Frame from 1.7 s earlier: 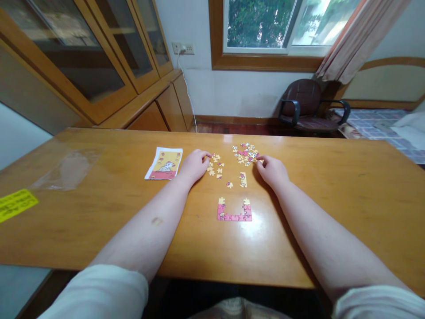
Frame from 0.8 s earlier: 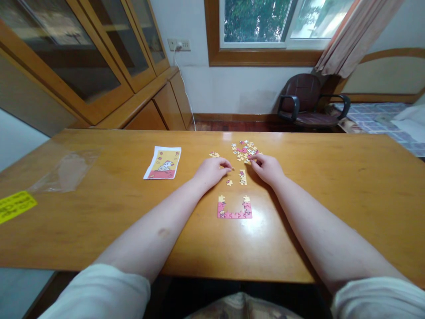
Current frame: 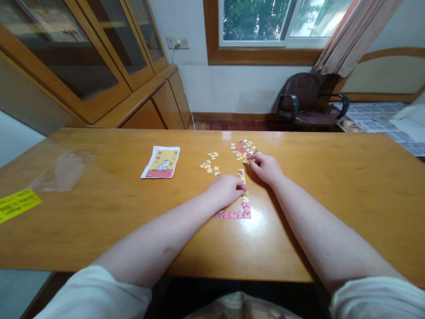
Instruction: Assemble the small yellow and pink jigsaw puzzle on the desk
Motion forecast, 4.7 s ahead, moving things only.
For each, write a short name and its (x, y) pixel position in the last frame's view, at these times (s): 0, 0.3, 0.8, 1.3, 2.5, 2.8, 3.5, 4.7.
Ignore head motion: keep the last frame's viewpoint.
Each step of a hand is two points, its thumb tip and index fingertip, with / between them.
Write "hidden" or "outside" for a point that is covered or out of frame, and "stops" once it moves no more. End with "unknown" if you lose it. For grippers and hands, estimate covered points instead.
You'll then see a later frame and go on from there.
left hand: (243, 192)/(246, 193) (245, 191)/(247, 192) (242, 189)/(244, 189) (266, 244)/(256, 204) (267, 238)/(254, 202) (270, 249)/(258, 206) (270, 252)/(256, 210) (208, 168)/(206, 170)
right hand: (250, 161)/(247, 159) (250, 162)/(247, 160) (250, 162)/(247, 160) (249, 167)/(249, 165) (242, 178)/(240, 172) (241, 175)/(239, 171) (241, 181)/(239, 174) (244, 173)/(244, 175)

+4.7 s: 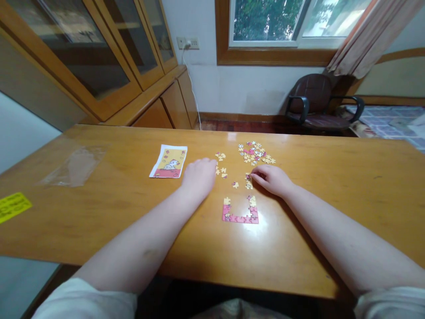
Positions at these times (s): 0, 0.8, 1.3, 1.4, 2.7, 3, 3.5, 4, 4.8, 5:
yellow puzzle piece: hidden (217, 175) (217, 176) (217, 176) (250, 192) stops
left hand: (216, 169)/(213, 171) (217, 178)/(215, 175) (213, 176)/(213, 175) (213, 176)/(213, 176) (247, 194)/(242, 194) (244, 192)/(244, 193) (243, 197)/(247, 197) (244, 198)/(248, 199) (244, 197)/(246, 196) (248, 195)/(245, 193)

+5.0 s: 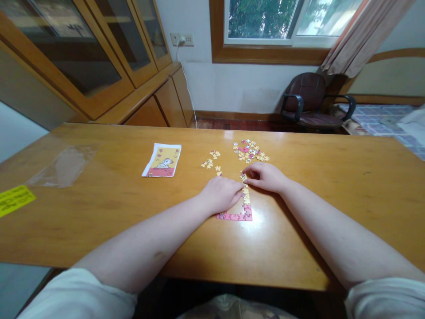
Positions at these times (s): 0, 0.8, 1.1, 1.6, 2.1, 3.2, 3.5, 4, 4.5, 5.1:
left hand: (242, 193)/(240, 191) (240, 188)/(242, 185) (240, 190)/(241, 187) (239, 191)/(240, 191) (245, 211)/(242, 211) (245, 211)/(246, 209) (246, 211)/(245, 210) (198, 161)/(195, 164) (218, 175)/(217, 175) (218, 176)/(220, 174)
right hand: (245, 181)/(244, 175) (248, 187)/(245, 185) (249, 189)/(246, 186) (248, 184)/(246, 184) (247, 182)/(246, 182) (249, 181)/(245, 183) (248, 176)/(245, 177) (248, 173)/(245, 174) (240, 179)/(243, 179) (231, 185)/(237, 182)

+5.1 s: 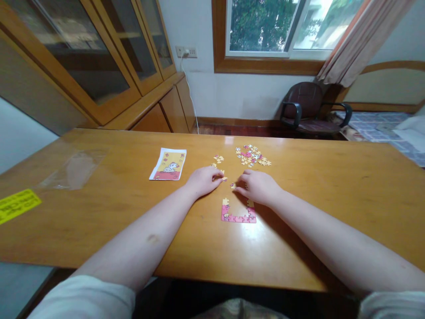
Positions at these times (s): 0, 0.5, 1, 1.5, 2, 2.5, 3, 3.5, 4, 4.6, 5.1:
yellow puzzle piece with red mark: (234, 186) (233, 185) (232, 185) (226, 186) (224, 187) (225, 186) (225, 186) (225, 186) (225, 186) (225, 183) (226, 181)
yellow puzzle piece: hidden hidden hidden hidden hidden hidden (201, 166) (194, 173) (201, 178) (219, 190) (224, 192)
left hand: (221, 180)/(223, 178) (224, 179)/(224, 177) (220, 179)/(222, 178) (221, 181)/(226, 178) (224, 186)/(230, 181) (209, 169)/(214, 166) (197, 165)/(202, 164) (194, 173)/(193, 172) (199, 179)/(198, 178) (217, 192)/(216, 190) (223, 194)/(224, 192)
right hand: (235, 189)/(239, 185) (237, 185)/(235, 185) (233, 186)/(232, 186) (231, 194)/(226, 191) (229, 205)/(223, 193) (235, 184)/(232, 182) (237, 184)/(234, 183) (236, 184)/(233, 185) (236, 184)/(234, 187) (233, 192)/(226, 186) (234, 187)/(227, 183)

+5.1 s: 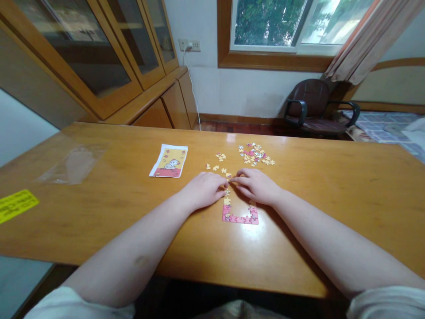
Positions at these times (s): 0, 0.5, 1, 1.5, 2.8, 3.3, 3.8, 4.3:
yellow puzzle piece: (216, 167) (216, 167) (216, 167) (216, 167) (216, 170) (217, 171) (242, 174) (246, 176)
left hand: (225, 194)/(226, 191) (227, 209)/(224, 205) (228, 211)/(227, 204) (207, 167)/(206, 164) (216, 171)/(216, 171) (215, 171)/(214, 172) (241, 173)/(240, 174) (244, 177)/(243, 178)
right hand: (237, 186)/(230, 182) (251, 166)/(253, 177) (249, 170)/(253, 180) (249, 169)/(251, 179) (253, 163)/(251, 173) (253, 162)/(250, 173) (256, 160)/(252, 171) (256, 160)/(252, 171)

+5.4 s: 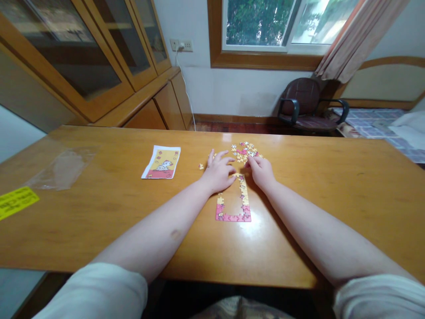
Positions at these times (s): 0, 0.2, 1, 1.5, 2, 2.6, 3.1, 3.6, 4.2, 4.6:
yellow puzzle piece: (201, 167) (201, 167) (201, 167) (201, 167) (201, 167) (205, 162) (207, 159) (208, 160) (207, 161) (226, 179)

